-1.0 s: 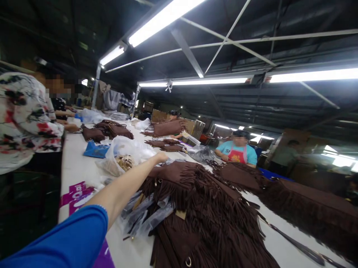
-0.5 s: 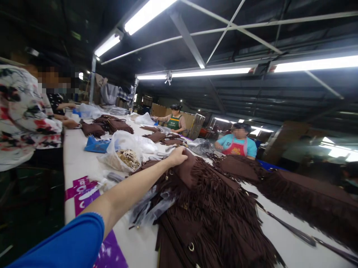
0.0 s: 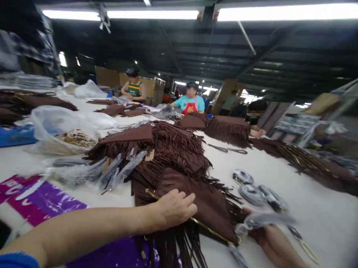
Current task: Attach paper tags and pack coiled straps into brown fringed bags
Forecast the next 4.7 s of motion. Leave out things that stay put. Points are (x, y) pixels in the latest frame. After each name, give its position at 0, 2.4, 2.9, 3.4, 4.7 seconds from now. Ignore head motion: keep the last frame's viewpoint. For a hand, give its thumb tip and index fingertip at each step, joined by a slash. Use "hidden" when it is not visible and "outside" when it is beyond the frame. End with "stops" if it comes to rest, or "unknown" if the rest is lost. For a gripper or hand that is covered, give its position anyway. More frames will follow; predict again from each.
brown fringed bag: (196, 207) hidden hidden (177, 201) (177, 201)
brown paper tag with string: hidden hidden (76, 144) (135, 167) outside
left hand: (190, 208)/(187, 209) (87, 139)/(85, 140) (83, 123)/(83, 125) (159, 146)/(161, 147) outside

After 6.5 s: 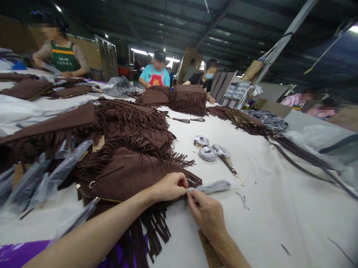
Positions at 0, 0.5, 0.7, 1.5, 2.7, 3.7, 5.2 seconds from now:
brown fringed bag: (134, 179) (137, 179) (136, 179) (135, 179) (150, 169) (127, 178) (127, 178)
brown paper tag with string: (209, 249) (208, 249) (209, 249) (199, 207) (194, 207) (188, 177) hidden
left hand: (183, 192)/(187, 190) (185, 194)/(191, 195) (183, 189)/(191, 192) (189, 187)/(187, 192) (187, 182)/(183, 184) (179, 181)/(185, 171) (53, 226)/(75, 212)
right hand: (192, 194)/(193, 205) (190, 197)/(190, 205) (190, 199)/(189, 203) (189, 179)/(189, 184) (188, 183)/(185, 177) (191, 177)/(188, 183) unknown

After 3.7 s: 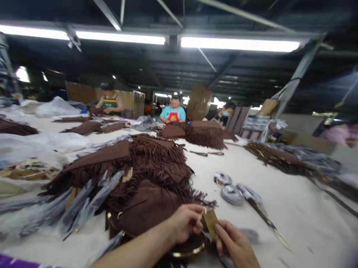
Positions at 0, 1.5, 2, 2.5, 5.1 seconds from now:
brown paper tag with string: (211, 223) hidden hidden hidden outside
left hand: (201, 225)/(207, 215) (89, 251)/(106, 241) outside/(27, 205) outside/(17, 225) outside

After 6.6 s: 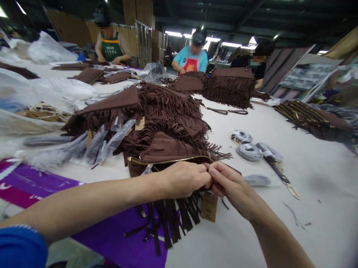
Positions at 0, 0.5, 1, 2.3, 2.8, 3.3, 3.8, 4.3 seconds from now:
brown fringed bag: (171, 158) (180, 156) (180, 155) (181, 154) (179, 155) (179, 153) (178, 155) (184, 152)
left hand: (201, 181)/(201, 185) (197, 166)/(205, 167) (200, 169)/(210, 171) (203, 174)/(207, 174) (203, 170)/(208, 173) (203, 170)/(209, 172) (200, 172)/(208, 175) (205, 175)/(203, 177)
right hand: (208, 167)/(211, 178) (215, 169)/(215, 176) (214, 169)/(212, 174) (217, 171)/(217, 179) (216, 181)/(219, 188) (216, 180)/(218, 189) (211, 178)/(209, 184) (211, 177)/(205, 175)

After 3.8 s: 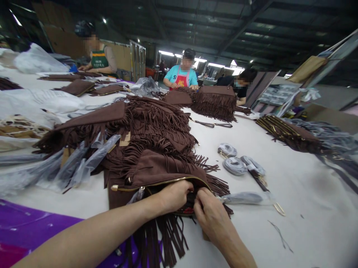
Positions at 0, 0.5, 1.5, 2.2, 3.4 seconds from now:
brown fringed bag: (162, 175) (162, 173) (173, 187) (177, 187) (157, 177)
coiled strap in plastic wrap: (235, 166) (235, 166) (214, 166) (213, 149) (177, 203)
left hand: (187, 191)/(196, 194) (189, 197)/(188, 199) (210, 157)/(211, 161) (222, 134)/(221, 140) (183, 182)/(182, 185)
right hand: (198, 198)/(196, 205) (196, 198)/(191, 196) (191, 198)/(189, 198) (194, 196)/(195, 203) (194, 195)/(196, 204)

